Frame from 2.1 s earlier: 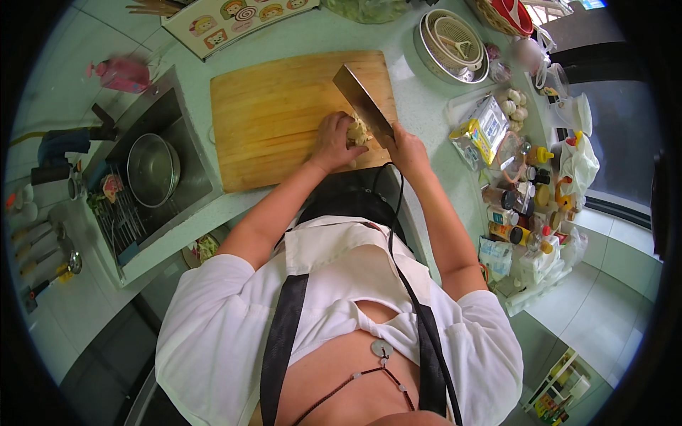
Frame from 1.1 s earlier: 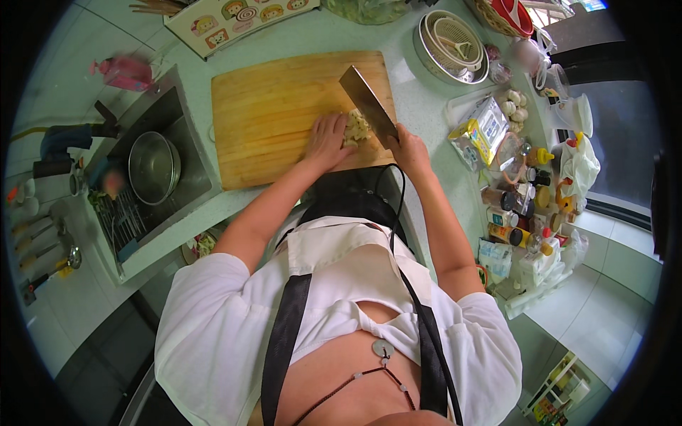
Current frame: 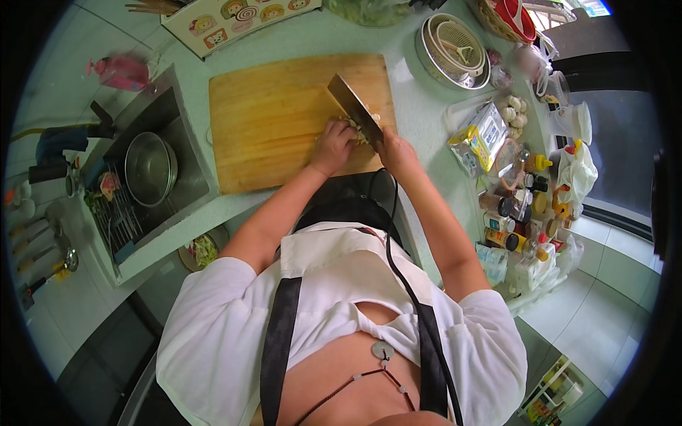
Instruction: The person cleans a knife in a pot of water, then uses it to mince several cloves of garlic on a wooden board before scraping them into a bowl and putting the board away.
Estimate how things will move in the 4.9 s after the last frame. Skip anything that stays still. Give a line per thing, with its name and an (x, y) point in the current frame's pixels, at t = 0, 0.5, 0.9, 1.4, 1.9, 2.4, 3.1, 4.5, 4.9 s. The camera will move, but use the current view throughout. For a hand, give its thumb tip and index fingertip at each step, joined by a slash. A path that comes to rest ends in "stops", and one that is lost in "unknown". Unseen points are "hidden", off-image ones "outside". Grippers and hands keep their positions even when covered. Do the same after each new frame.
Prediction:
steel cleaver: (356, 111) (354, 117) (353, 115) (346, 115) (349, 116) (347, 102) (344, 113) (370, 101) (364, 105)

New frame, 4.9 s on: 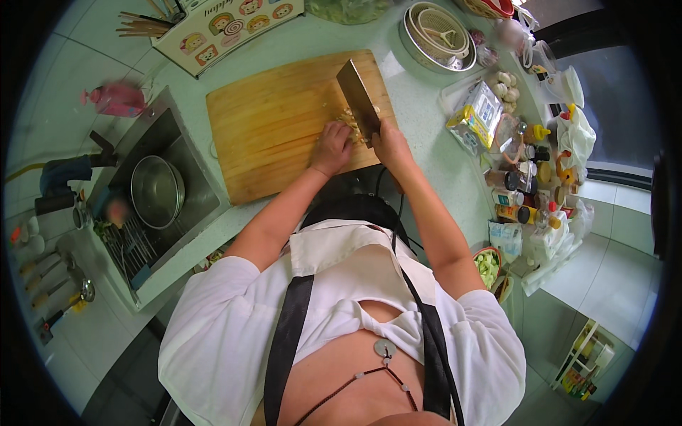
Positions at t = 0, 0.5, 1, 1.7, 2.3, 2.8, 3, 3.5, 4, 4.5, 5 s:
steel cleaver: (359, 100) (354, 97) (376, 92) (371, 98) (378, 95) (373, 98) (370, 99) (369, 98) (368, 92) (355, 106) (353, 107)
right hand: (377, 134)/(382, 128) (371, 132)/(376, 126) (390, 124)/(396, 117) (394, 129)/(399, 124) (396, 127)/(402, 121) (394, 128)/(399, 123) (394, 129)/(396, 122) (395, 127)/(396, 121) (386, 127)/(393, 121) (381, 140)/(385, 133) (379, 138)/(382, 131)

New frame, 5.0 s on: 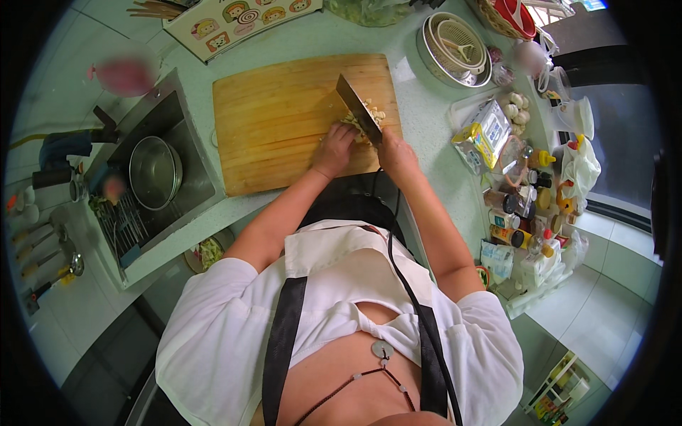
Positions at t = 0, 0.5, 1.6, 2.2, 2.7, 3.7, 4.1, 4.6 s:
steel cleaver: (360, 110) (359, 114) (357, 114) (343, 108) (352, 112) (365, 107) (360, 108) (356, 114)

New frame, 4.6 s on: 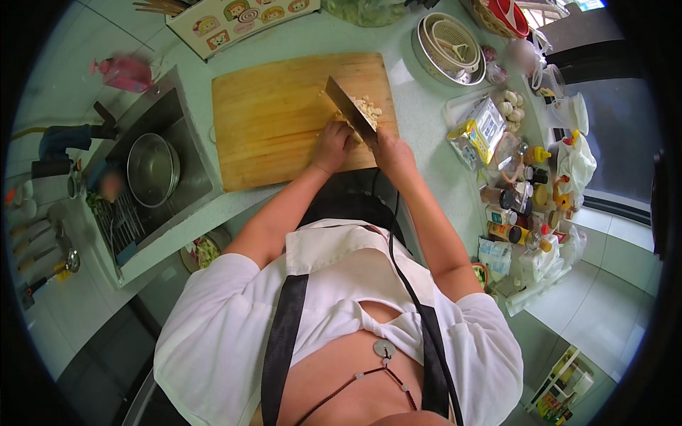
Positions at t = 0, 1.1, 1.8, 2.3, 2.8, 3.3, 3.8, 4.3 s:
pile of chopped garlic: (365, 112) (368, 112) (354, 122) (363, 110) (355, 120) (364, 111) stops
right hand: (377, 144)/(382, 139) (370, 136)/(377, 130) (387, 137)/(395, 133) (384, 139)/(389, 135) (380, 141)/(385, 135) (374, 138)/(379, 135) (373, 143)/(380, 139) (369, 137)/(377, 132)

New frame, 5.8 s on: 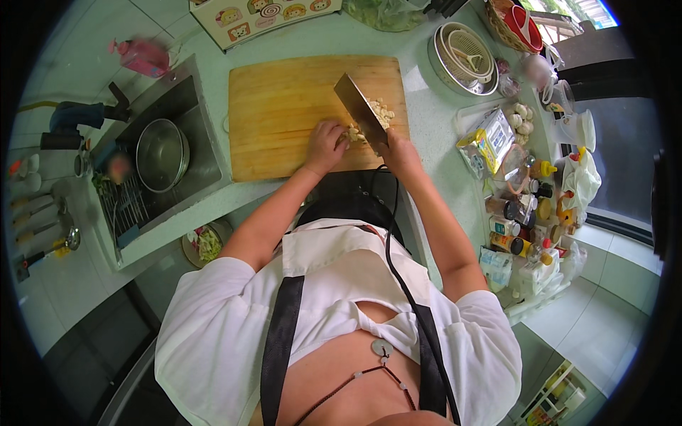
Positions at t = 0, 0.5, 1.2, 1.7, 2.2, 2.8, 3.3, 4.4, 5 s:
pile of chopped garlic: (375, 117) (377, 116) (364, 124) (376, 116) (376, 114) (373, 114) (374, 114) (361, 124) (370, 114)

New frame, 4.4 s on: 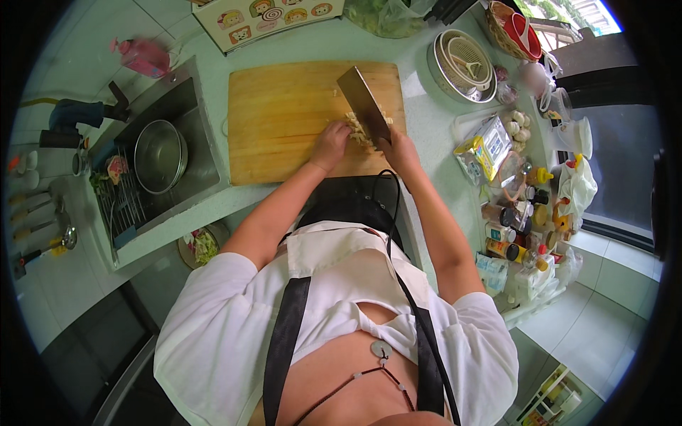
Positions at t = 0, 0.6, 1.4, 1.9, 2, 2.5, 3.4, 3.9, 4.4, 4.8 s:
steel cleaver: (364, 106) (351, 122) (351, 108) (345, 110) (353, 107) (347, 109) (391, 98) (379, 97) (374, 100) (362, 101)
pile of chopped garlic: (359, 130) (369, 120) (371, 121) (372, 117) (370, 121) (373, 119) (366, 127) (366, 127) (366, 129) (355, 128)
left hand: (348, 137)/(349, 131) (347, 143)/(351, 137) (349, 144)/(352, 138) (349, 145)/(351, 139) (348, 146)/(350, 140) (349, 147)/(350, 140) (336, 132)/(337, 121) (336, 122)/(336, 111) (350, 135)/(354, 123) (340, 144)/(343, 132)
right hand: (379, 139)/(387, 134) (384, 145)/(385, 142) (379, 138)/(382, 135) (373, 137)/(377, 135) (374, 138)/(380, 134) (370, 138)/(377, 136) (404, 134)/(408, 130) (396, 130)/(399, 127) (389, 136)/(395, 131) (377, 136)/(382, 134)

